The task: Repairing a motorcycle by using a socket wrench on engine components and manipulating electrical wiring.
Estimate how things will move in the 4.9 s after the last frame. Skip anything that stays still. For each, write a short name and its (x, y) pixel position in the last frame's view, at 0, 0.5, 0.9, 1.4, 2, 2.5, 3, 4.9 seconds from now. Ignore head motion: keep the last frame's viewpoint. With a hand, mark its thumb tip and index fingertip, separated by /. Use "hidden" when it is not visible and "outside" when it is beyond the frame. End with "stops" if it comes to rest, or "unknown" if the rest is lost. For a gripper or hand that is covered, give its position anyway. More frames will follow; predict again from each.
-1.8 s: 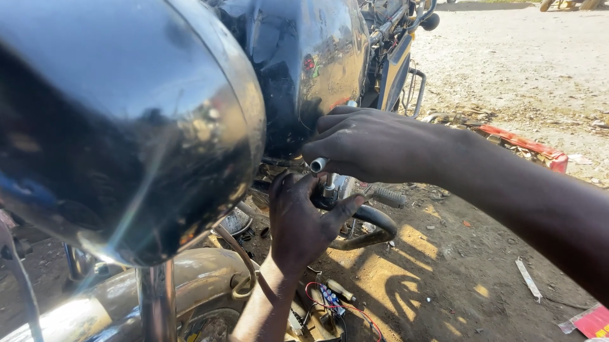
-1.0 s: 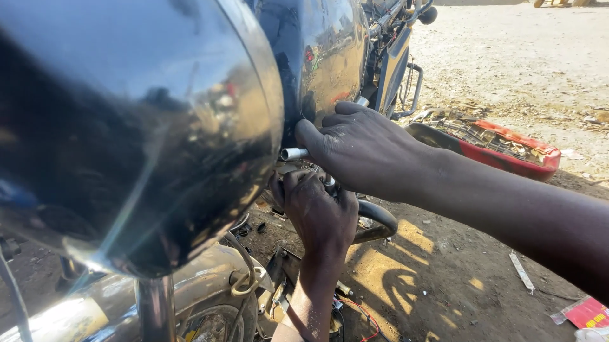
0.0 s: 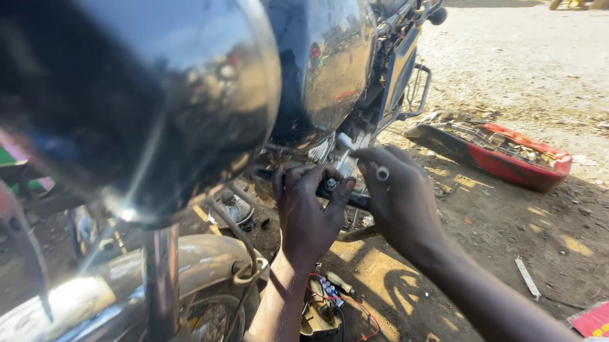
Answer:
silver multi-way socket wrench: (364, 160) (375, 183) (375, 183) (362, 191) (352, 197) (350, 189) (375, 197) hidden
left hand: (353, 182)/(341, 182) (344, 206)/(334, 169) (332, 287)/(310, 209) outside/(176, 329) outside outside/(306, 306) (308, 308)/(295, 295) (253, 306)/(255, 299)
right hand: (363, 164)/(352, 156) (358, 179)/(355, 209) (358, 182)/(360, 209) (354, 187)/(361, 223) (343, 201)/(345, 209) (332, 182)/(336, 208) (341, 177)/(364, 207) (401, 228)/(409, 248)

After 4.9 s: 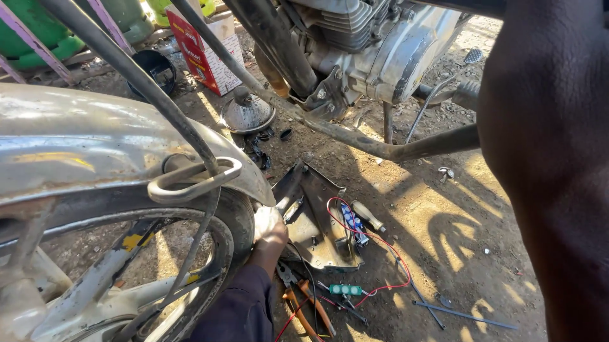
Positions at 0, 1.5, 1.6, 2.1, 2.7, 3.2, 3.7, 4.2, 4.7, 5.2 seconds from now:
black finned LED light bar with cable: hidden (312, 248) (319, 269) outside hidden hidden hidden hidden hidden hidden
left hand: (262, 221)/(265, 215) (318, 229)/(312, 230) (329, 238)/(326, 242) (372, 285)/(316, 266) unknown
right hand: (508, 144)/(508, 181) outside/(531, 40) unknown

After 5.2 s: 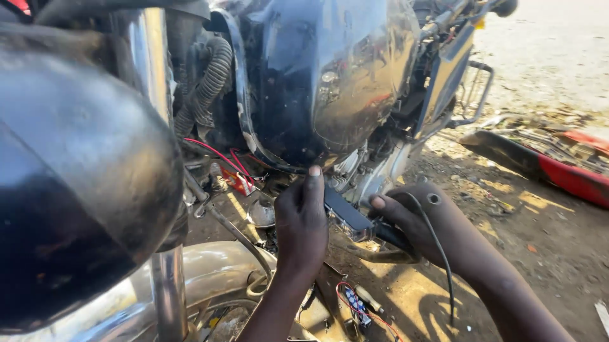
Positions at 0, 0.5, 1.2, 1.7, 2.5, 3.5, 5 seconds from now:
silver multi-way socket wrench: (428, 199) (420, 205) (395, 202) hidden hidden hidden hidden
black finned LED light bar with cable: (343, 211) (351, 219) (353, 217) (356, 215) (349, 215) (349, 215) (353, 220)
left hand: (314, 170)/(322, 207) (314, 182)/(331, 210) (317, 181)/(334, 201) (320, 182)/(339, 200) (308, 185)/(332, 194) (308, 182)/(330, 202) (318, 178)/(330, 198)
right hand: (369, 200)/(399, 231) (417, 199)/(399, 189) (398, 209)/(379, 202) (432, 298)/(434, 293) (385, 210)/(382, 210) (379, 216)/(376, 209) (390, 230)/(348, 197)

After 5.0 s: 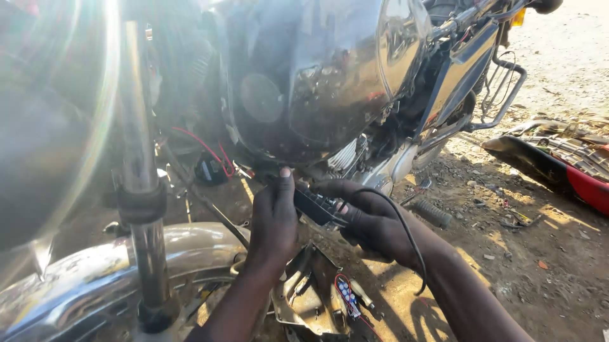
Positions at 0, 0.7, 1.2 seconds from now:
left hand: (286, 164)/(302, 184) (290, 166)/(296, 197) (288, 159)/(315, 176)
right hand: (345, 218)/(314, 184) (337, 194)/(327, 191) (341, 195)/(334, 188)

